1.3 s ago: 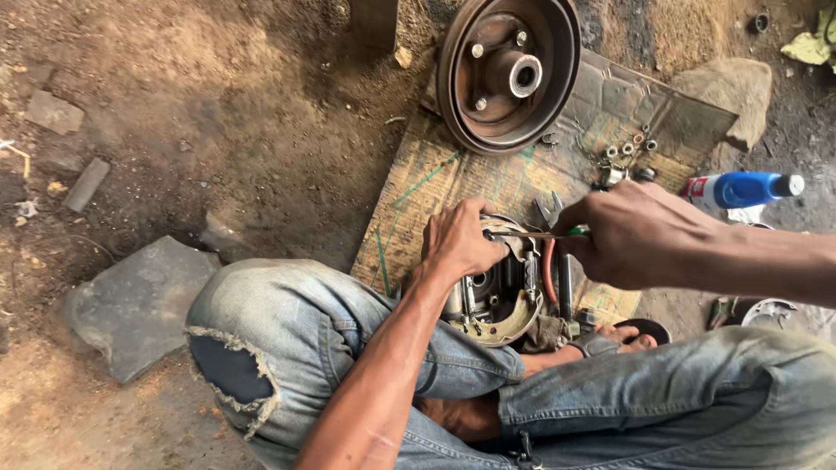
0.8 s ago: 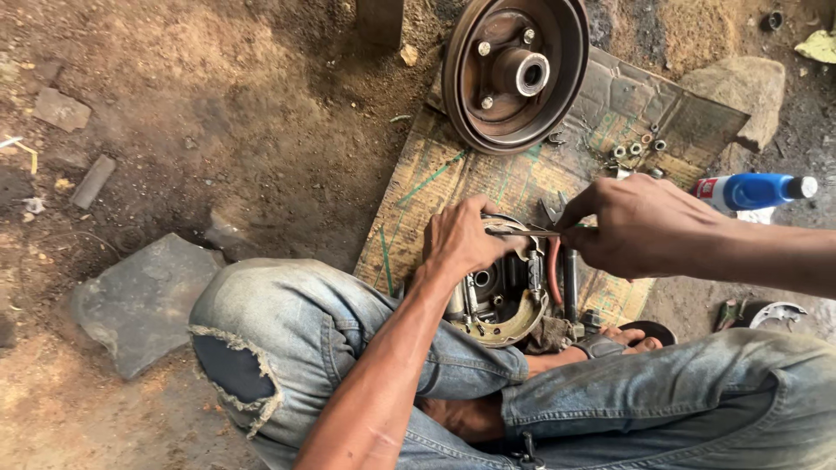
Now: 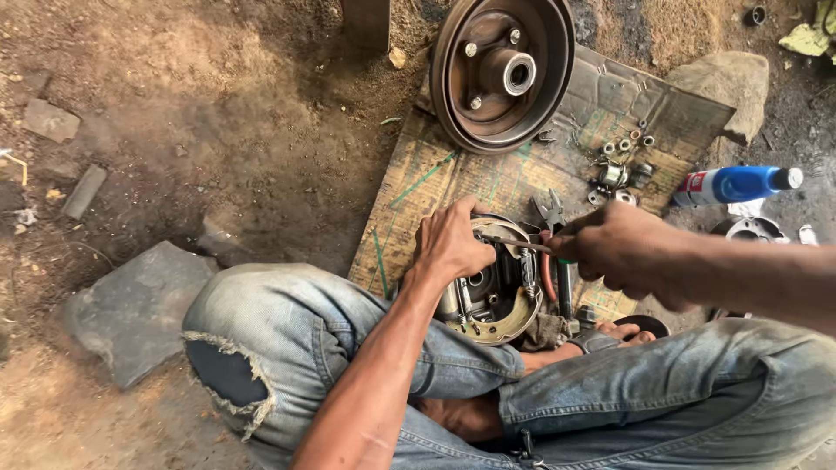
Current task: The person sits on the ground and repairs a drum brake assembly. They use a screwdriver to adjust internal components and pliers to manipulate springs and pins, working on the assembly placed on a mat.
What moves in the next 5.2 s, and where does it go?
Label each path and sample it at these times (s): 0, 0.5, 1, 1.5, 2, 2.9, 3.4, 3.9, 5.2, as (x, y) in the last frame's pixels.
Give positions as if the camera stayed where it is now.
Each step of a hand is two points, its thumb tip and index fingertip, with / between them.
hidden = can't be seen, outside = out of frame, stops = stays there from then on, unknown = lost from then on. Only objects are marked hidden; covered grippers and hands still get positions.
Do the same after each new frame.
green-handled screwdriver: (541, 248) (573, 245) (540, 297) stops
red-handled pliers: (549, 242) (549, 242) (549, 242) (571, 247) (522, 246) (501, 253) (520, 238) (544, 233) (583, 244)
drum brake assembly with shoes: (489, 281) (484, 285) (481, 285) (478, 283) (481, 283) (479, 282) (481, 288) (469, 289) (482, 288)
left hand: (472, 252)/(477, 215) (478, 259)/(479, 213) (478, 265)/(474, 215) (488, 267)/(472, 213) (491, 264)/(475, 213) (475, 257)/(474, 215) (478, 273)/(482, 223) (463, 277)/(478, 222) (496, 251)/(467, 228)
right hand: (546, 245)/(564, 273) (582, 267)/(581, 242) (583, 251)/(577, 246) (583, 274)/(571, 253) (539, 268)/(524, 254) (545, 251)/(559, 251) (572, 271)/(544, 237) (552, 247)/(550, 224) (510, 288)/(517, 229)

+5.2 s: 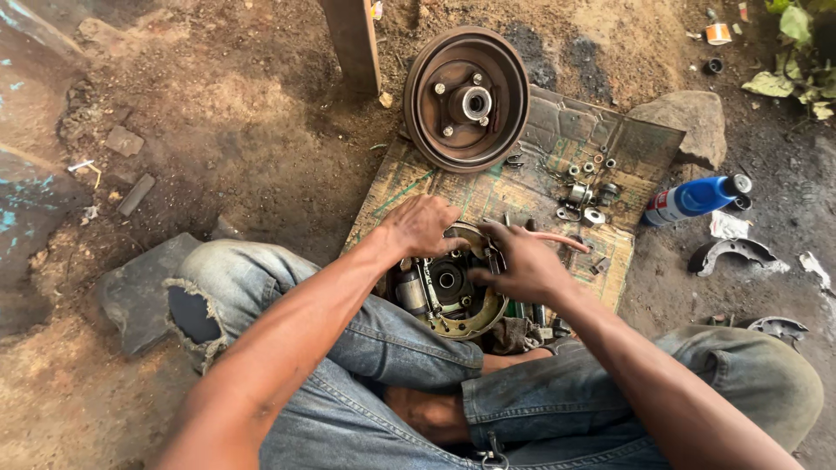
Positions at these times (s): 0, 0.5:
left hand: (468, 247)/(443, 227) (454, 235)/(432, 233)
right hand: (472, 276)/(483, 224) (474, 257)/(475, 222)

